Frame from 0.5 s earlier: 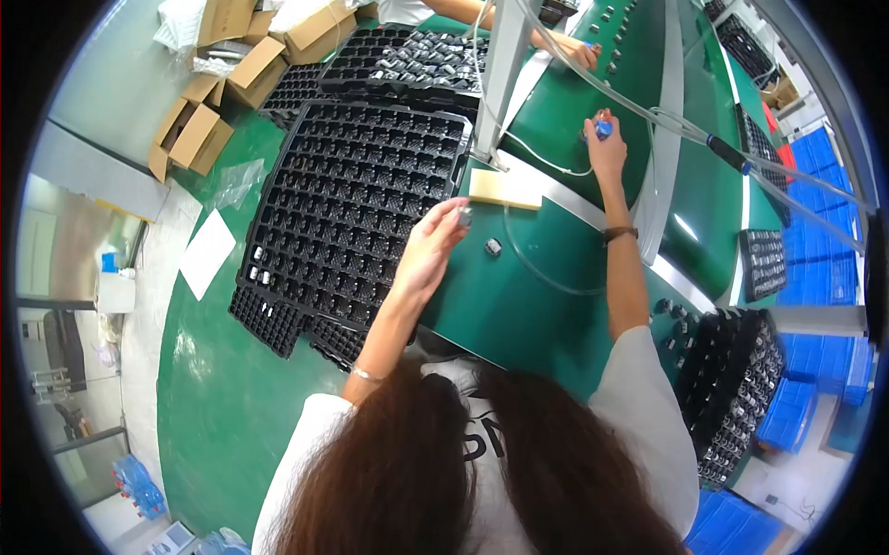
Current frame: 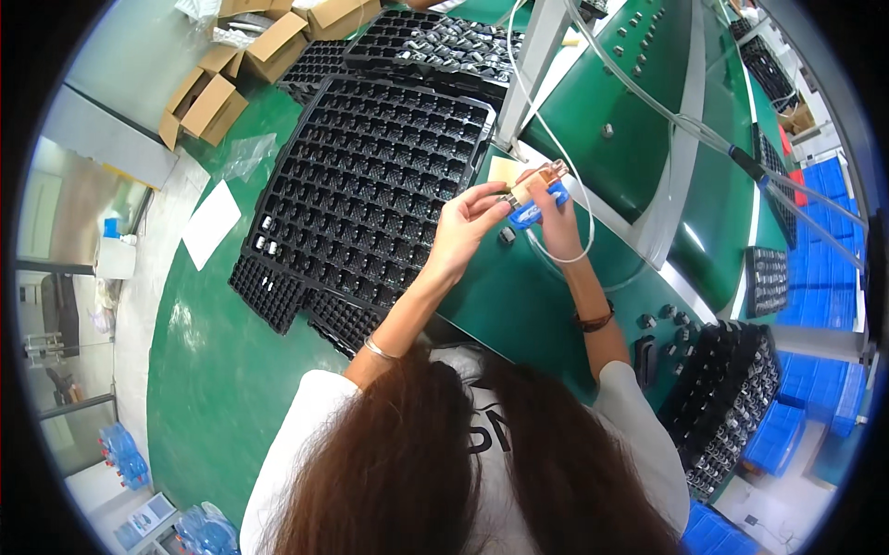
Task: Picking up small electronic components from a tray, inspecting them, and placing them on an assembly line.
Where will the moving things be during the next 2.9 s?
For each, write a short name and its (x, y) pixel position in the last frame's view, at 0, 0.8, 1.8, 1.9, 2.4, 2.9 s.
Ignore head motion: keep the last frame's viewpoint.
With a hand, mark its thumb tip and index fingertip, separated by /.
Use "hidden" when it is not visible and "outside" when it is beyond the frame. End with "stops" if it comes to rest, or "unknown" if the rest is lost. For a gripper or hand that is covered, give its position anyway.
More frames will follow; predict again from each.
blue air blow gun with hose: (538, 207) (547, 169) (610, 137) (621, 139) (555, 190) (531, 187)
small black and silver component: (508, 200) hidden (618, 117) (620, 115) (612, 108) (612, 108)
small black and silver component: (271, 248) (262, 252) (469, 195) (486, 192) (517, 191) (450, 179)
left hand: (506, 206)/(507, 187) (279, 247)/(271, 246) (453, 190)/(464, 183) (476, 189)/(485, 180) (514, 198)/(516, 187) (455, 193)/(450, 172)
right hand: (534, 185)/(524, 179) (535, 180)/(566, 157) (590, 131)/(602, 131) (607, 128)/(617, 130) (557, 167)/(546, 166) (520, 174)/(519, 169)

